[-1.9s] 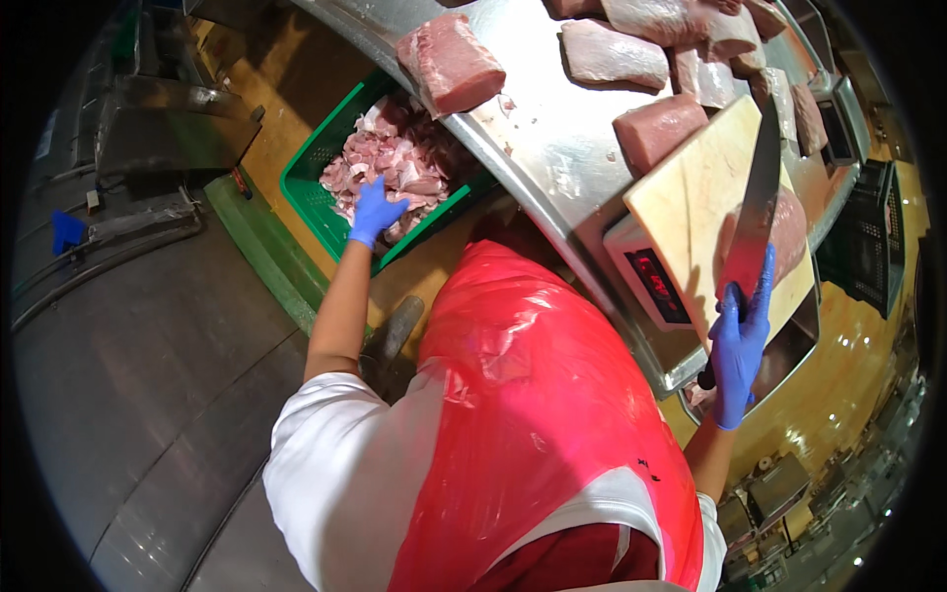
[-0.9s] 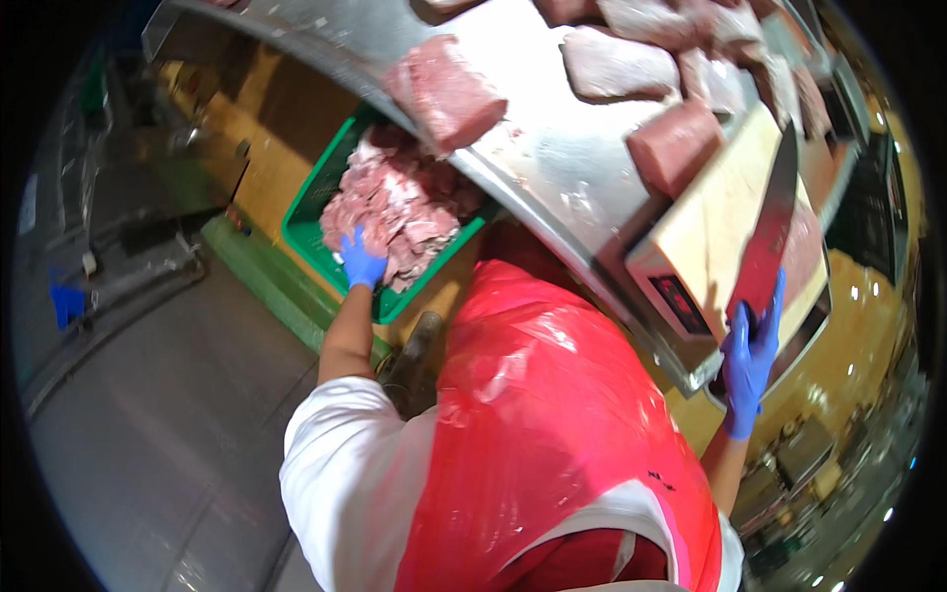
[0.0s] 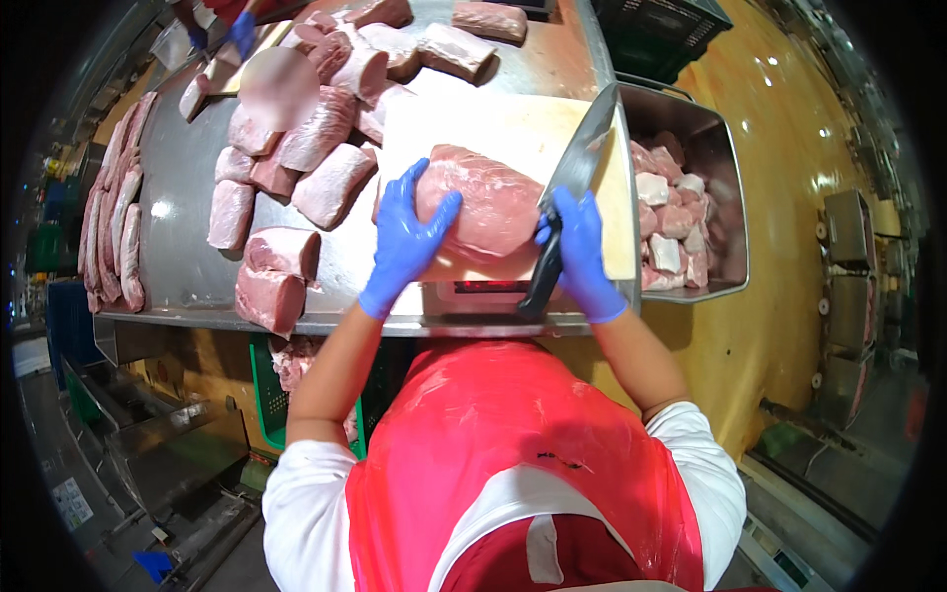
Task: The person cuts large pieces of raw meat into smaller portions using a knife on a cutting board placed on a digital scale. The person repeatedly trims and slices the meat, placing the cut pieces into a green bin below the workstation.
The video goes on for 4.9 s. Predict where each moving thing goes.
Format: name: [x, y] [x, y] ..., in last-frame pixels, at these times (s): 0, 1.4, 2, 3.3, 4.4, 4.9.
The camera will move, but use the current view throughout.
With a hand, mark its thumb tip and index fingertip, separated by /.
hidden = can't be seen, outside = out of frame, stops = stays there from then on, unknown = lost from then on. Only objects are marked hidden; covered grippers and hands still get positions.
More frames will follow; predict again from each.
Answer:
large black-handled knife: [570, 185] [573, 273] [511, 270] [484, 174] [494, 239] [572, 267]
thick rounded pork loin chunk: [481, 203] [488, 176] stops
thin pork trimming: hidden [476, 230] [458, 243] hidden hidden hidden
thin pork trimming: hidden hidden hidden hidden [452, 208] [327, 256]
left hand: [464, 193]/[428, 157] [461, 255]/[454, 235] [452, 267]/[443, 268] [409, 246]/[403, 225] [447, 207]/[433, 209] [301, 269]/[297, 262]
right hand: [555, 186]/[552, 191] [627, 316]/[599, 266] [566, 325]/[525, 270] [519, 232]/[513, 173] [536, 274]/[503, 212] [634, 306]/[597, 263]

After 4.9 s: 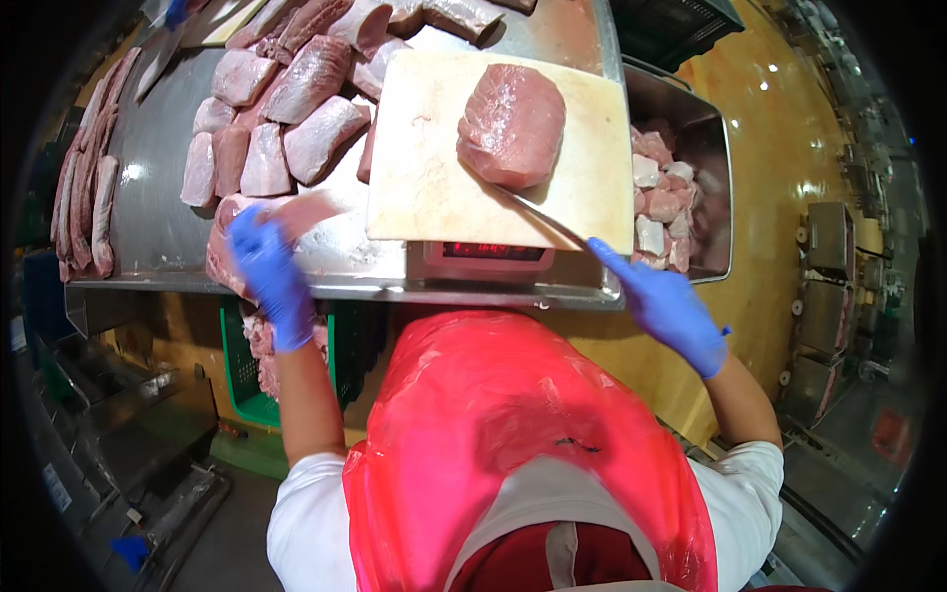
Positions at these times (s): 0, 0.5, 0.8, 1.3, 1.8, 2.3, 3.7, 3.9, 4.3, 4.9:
large black-handled knife: [570, 237] [537, 94] [567, 137] [544, 234] [438, 112] [591, 240] [549, 254] [589, 204] [495, 222] [487, 216]
thick rounded pork loin chunk: [512, 126] [483, 137] [493, 131] stops
thin pork trimming: hidden hidden hidden [471, 166] [460, 181] [406, 116] hidden hidden hidden hidden
thin pork trimming: hidden hidden hidden hidden hidden hidden [460, 192] [454, 183] [433, 179] [390, 162]
left hand: [275, 229]/[270, 221] [430, 162]/[400, 124] [442, 155]/[439, 123] [464, 176]/[461, 166] [458, 211]/[452, 197] [398, 131]/[394, 98] [410, 223]/[407, 211] [455, 196]/[455, 180] [419, 179]/[402, 183] [367, 168]/[352, 170]
right hand: [630, 281]/[597, 234] [530, 80]/[524, 89] [565, 173]/[560, 163] [585, 276]/[559, 217] [498, 191]/[476, 121] [628, 303]/[624, 239] [579, 283]/[565, 234] [603, 265]/[606, 209] [550, 294]/[516, 229] [539, 285]/[510, 221]

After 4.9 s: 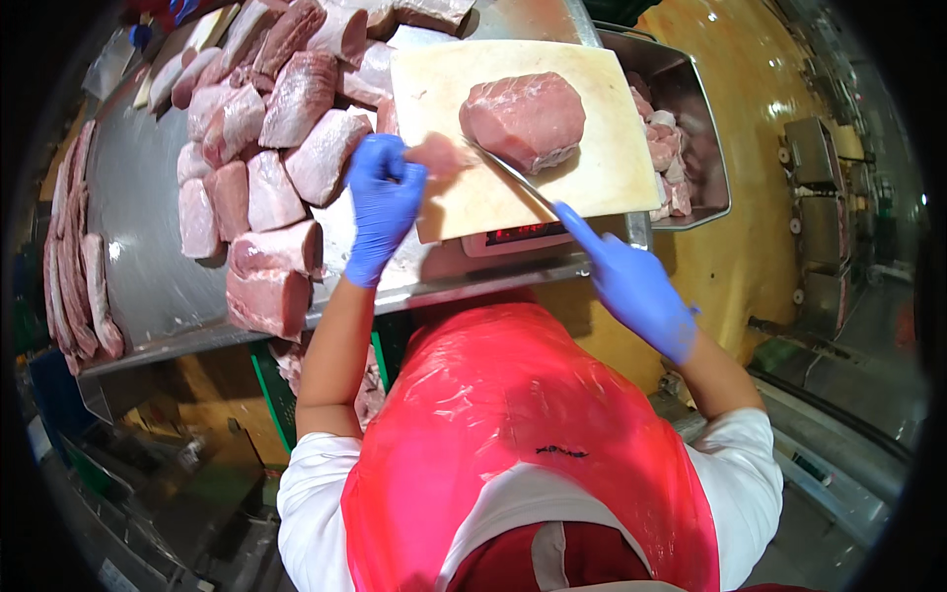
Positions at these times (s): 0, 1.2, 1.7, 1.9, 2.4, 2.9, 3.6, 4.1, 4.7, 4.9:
large black-handled knife: [539, 198] [472, 98] [601, 202] [641, 186] [584, 201] [520, 139] [568, 176] [560, 69] [607, 73] [563, 117]
thick rounded pork loin chunk: [522, 120] [540, 120] [555, 133] [607, 113] [607, 113] [607, 113] [607, 113] [542, 105] [545, 116] [521, 131]
thin pork trimming: hidden hidden [517, 179] [517, 179] [521, 188] [488, 135] [378, 244] hidden hidden hidden
left hand: [411, 166]/[397, 170] [591, 126]/[592, 83] [577, 125]/[580, 90] [495, 130]/[479, 98] [496, 204]/[493, 199] [484, 152]/[469, 124] [376, 273]/[368, 260] [444, 196]/[415, 162] [469, 121]/[453, 104] [469, 80]/[480, 76]
right hand: [596, 256]/[563, 200] [531, 170]/[522, 152] [681, 245]/[630, 211] [687, 245]/[665, 195] [645, 244]/[602, 204] [584, 200]/[549, 145] [613, 216]/[591, 170] [559, 66]/[546, 70] [602, 94]/[588, 98] [555, 136]/[543, 137]

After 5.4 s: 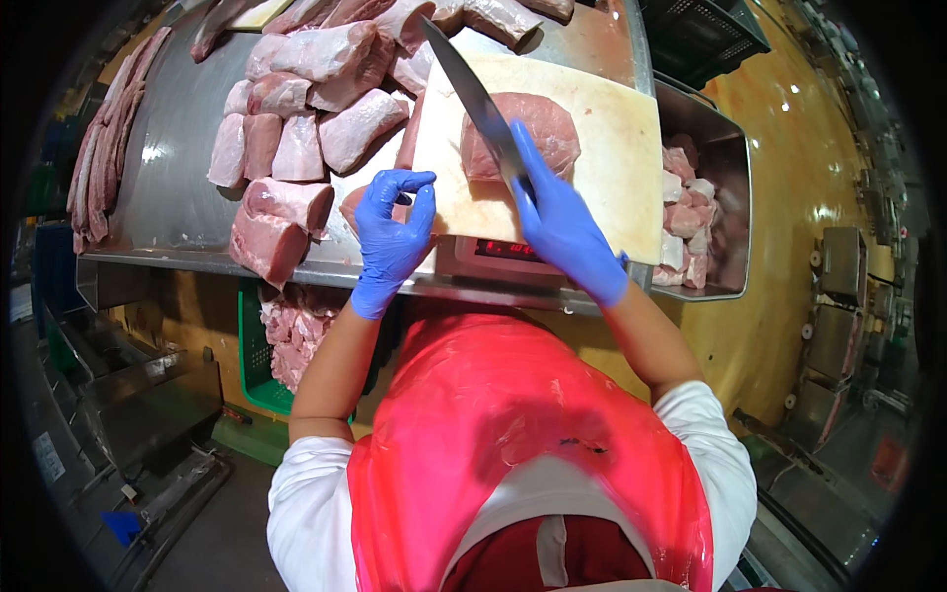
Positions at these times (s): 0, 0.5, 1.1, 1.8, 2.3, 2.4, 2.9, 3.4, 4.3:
large black-handled knife: [491, 126] [574, 194] [480, 96] [461, 111] [581, 234] [602, 197] [684, 204] [665, 178] [617, 167]
thick rounded pork loin chunk: [522, 139] [522, 139] [522, 139] [522, 139] [522, 139] [522, 139] [669, 149] hidden hidden
flat rectangular pork loin chunk: [360, 212] [360, 212] [360, 212] [360, 212] [360, 212] [360, 212] [360, 212] [398, 243] [519, 166]
thin pork trimming: hidden [466, 157] [472, 150] [463, 179] [271, 254] hidden hidden hidden hidden
left hand: [423, 191]/[424, 180] [485, 171]/[466, 164] [477, 164]/[465, 168] [457, 197]/[442, 196] [278, 267]/[275, 262] [297, 295]/[292, 284] [552, 182]/[558, 166] [393, 242]/[426, 209] [362, 154]/[358, 131]
right hand: [532, 213]/[528, 159] [596, 265]/[604, 209] [498, 164]/[510, 101] [483, 204]/[483, 131] [600, 303]/[601, 276] [598, 258]/[598, 257] [692, 191]/[677, 188] [651, 192]/[645, 183] [603, 206]/[597, 200]

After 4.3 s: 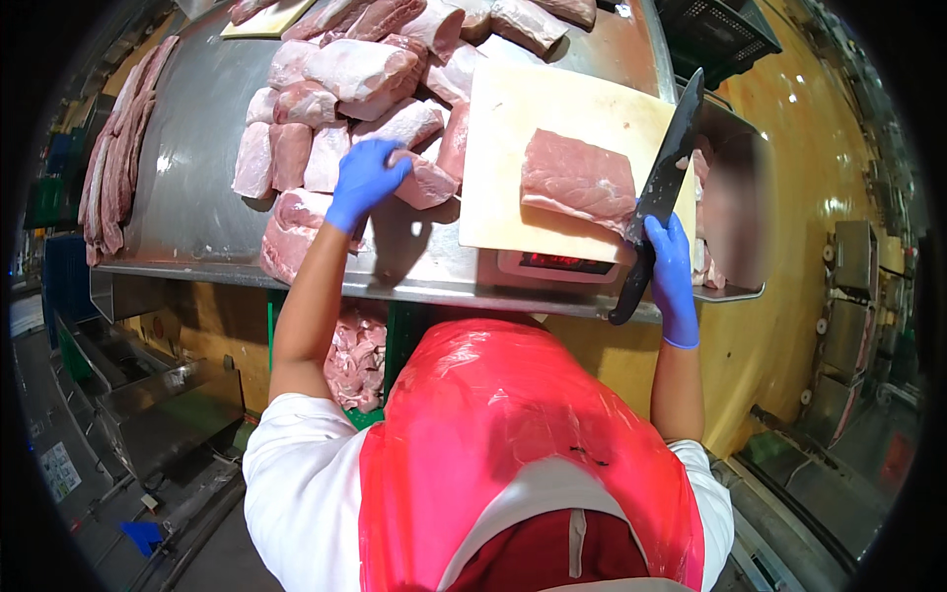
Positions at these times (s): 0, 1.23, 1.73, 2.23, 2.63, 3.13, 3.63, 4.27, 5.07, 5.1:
large black-handled knife: [663, 185] [677, 186] [602, 158] [681, 179] [632, 203] [627, 172] [725, 245] [640, 251] [631, 225] [639, 229]
flat rectangular pork loin chunk: [579, 182] [579, 182] [550, 153] [567, 157] [567, 157] [554, 200] outside hidden hidden hidden
fat-streaked pork loin chunk: [416, 178] [351, 204] [351, 204] [351, 204] [351, 204] [351, 204] [351, 204] [351, 204] [346, 185] [351, 178]
left hand: [413, 158]/[409, 135] [340, 215]/[329, 205] [569, 90]/[574, 83] [413, 161]/[422, 151] [407, 190]/[416, 180] [565, 186]/[570, 180] outside [389, 52]/[395, 18] [359, 183]/[363, 142] [359, 174]/[364, 142]
right hand: [649, 222]/[642, 216] [666, 217]/[659, 212] [611, 171]/[602, 170] [668, 193]/[664, 188] [632, 250]/[630, 245] [621, 202]/[609, 196] [709, 276]/[698, 261] [622, 296]/[617, 284] [622, 269]/[614, 258] [626, 269]/[619, 258]

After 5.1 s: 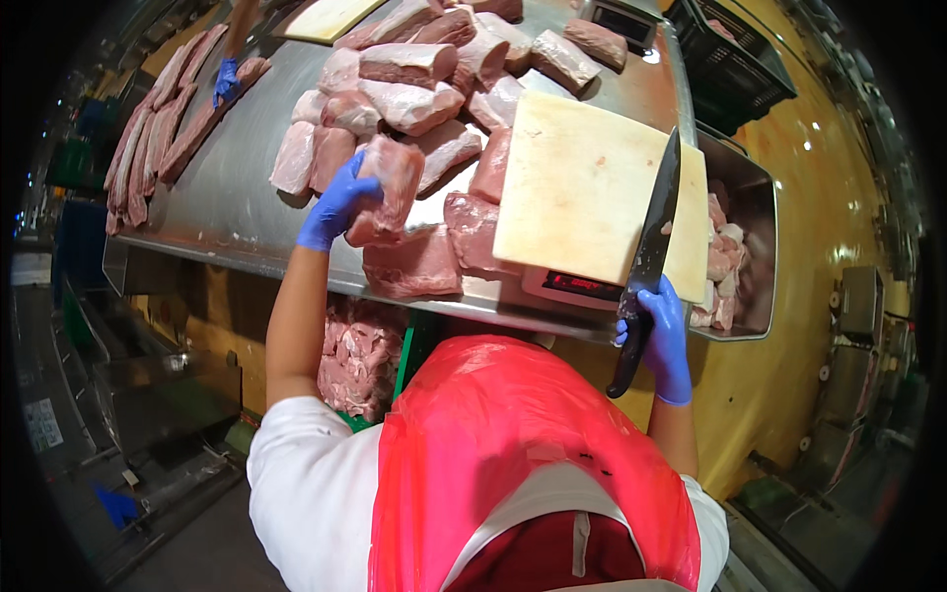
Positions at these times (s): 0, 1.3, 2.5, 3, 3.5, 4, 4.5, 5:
large black-handled knife: [651, 252] [687, 201] [643, 294] [603, 259] [655, 161] [622, 213] [650, 301] [585, 236]
fat-streaked pork loin chunk: [383, 189] [644, 207] [609, 180] [609, 180] [607, 181] [603, 196] stops
thin pork trimming: hidden hidden hidden hidden hidden hidden [584, 239] [563, 228]
left hand: [388, 188]/[394, 158] [611, 246]/[615, 191] [556, 229]/[553, 206] [542, 225]/[537, 221] [422, 265]/[407, 236] [541, 174]/[542, 168] [546, 239]/[539, 222] [550, 235]/[545, 231]
right hand: [639, 289]/[632, 279] [678, 200]/[674, 197] [661, 340]/[667, 285] [638, 317]/[624, 257] [650, 171]/[645, 170] [632, 245]/[628, 212] [683, 335]/[673, 290] [619, 301]/[612, 249]

